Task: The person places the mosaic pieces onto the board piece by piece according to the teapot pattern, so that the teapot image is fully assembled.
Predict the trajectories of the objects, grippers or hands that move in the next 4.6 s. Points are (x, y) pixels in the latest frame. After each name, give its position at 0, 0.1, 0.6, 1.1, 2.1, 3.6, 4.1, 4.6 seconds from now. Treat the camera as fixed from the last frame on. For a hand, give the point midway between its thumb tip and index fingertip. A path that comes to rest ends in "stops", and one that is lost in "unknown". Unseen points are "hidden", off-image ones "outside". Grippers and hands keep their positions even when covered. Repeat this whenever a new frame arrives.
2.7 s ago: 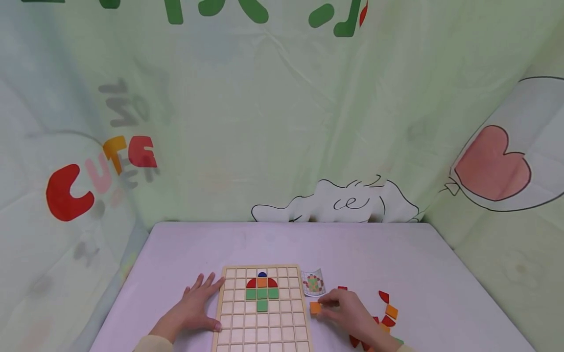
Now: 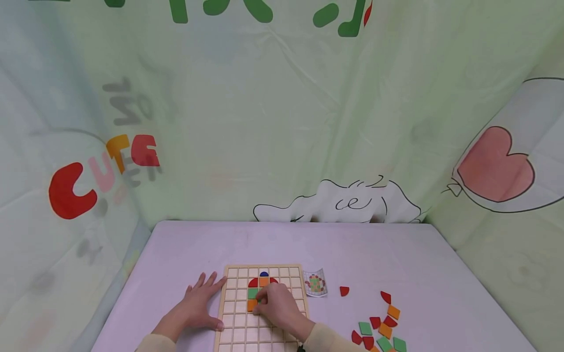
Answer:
right hand: (267, 307) (267, 307) (270, 306) (312, 297) (387, 317) unknown

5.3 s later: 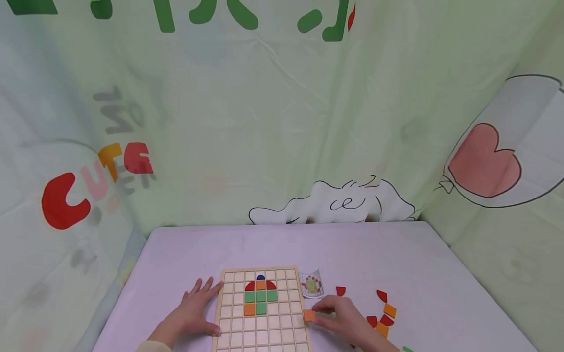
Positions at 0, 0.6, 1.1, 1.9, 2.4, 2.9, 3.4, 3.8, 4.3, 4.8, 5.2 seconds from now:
orange square tile: (309, 316) (281, 308) (273, 308) stops
right hand: (324, 315) (294, 308) (287, 309) (288, 308) (288, 308) (308, 303) (360, 310) (376, 323) stops

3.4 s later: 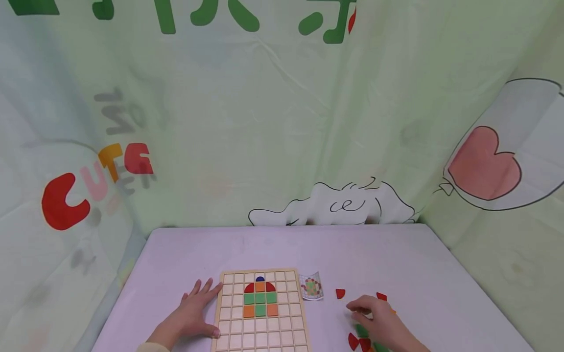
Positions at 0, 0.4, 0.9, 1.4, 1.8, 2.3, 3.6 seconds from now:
green square tile: (361, 330) (361, 330) (361, 330) (361, 328) (361, 327) (357, 323) (290, 318)
right hand: (360, 312) (376, 326) (373, 329) (374, 329) (373, 329) (370, 325) (304, 317)

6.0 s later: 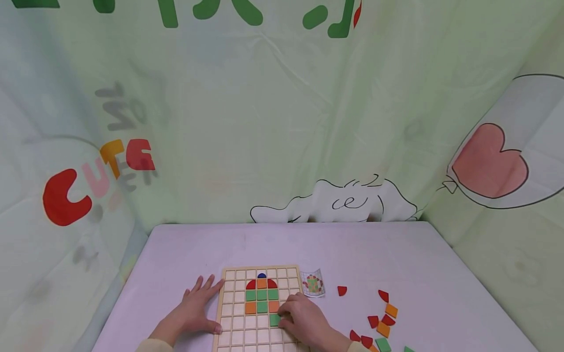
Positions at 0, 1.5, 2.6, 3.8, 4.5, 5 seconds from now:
green square tile: (382, 344) (382, 344) (382, 344) (383, 344) (350, 325) (305, 317)
right hand: (291, 319) (363, 321) (407, 348) (396, 346) (363, 325) (320, 317)

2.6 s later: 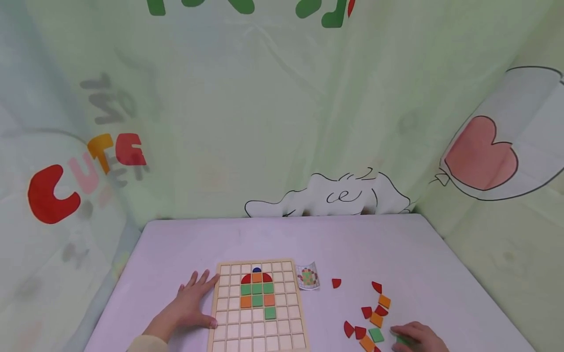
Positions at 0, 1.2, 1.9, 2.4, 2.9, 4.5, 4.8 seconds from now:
green square tile: (376, 335) (376, 334) (345, 317) (300, 310) (271, 310) (246, 315) (246, 315)
right hand: (399, 338) (389, 336) (358, 317) (315, 310) (286, 311) (263, 314) (265, 315)

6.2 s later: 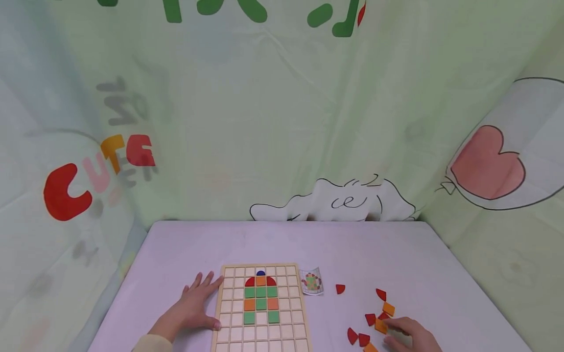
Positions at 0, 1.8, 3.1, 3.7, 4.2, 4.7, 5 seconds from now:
green square tile: hidden (393, 343) (297, 327) (279, 334) (272, 336) (266, 335) (263, 335)
right hand: (392, 332) (402, 344) (311, 326) (292, 334) (285, 335) (279, 336) (277, 336)

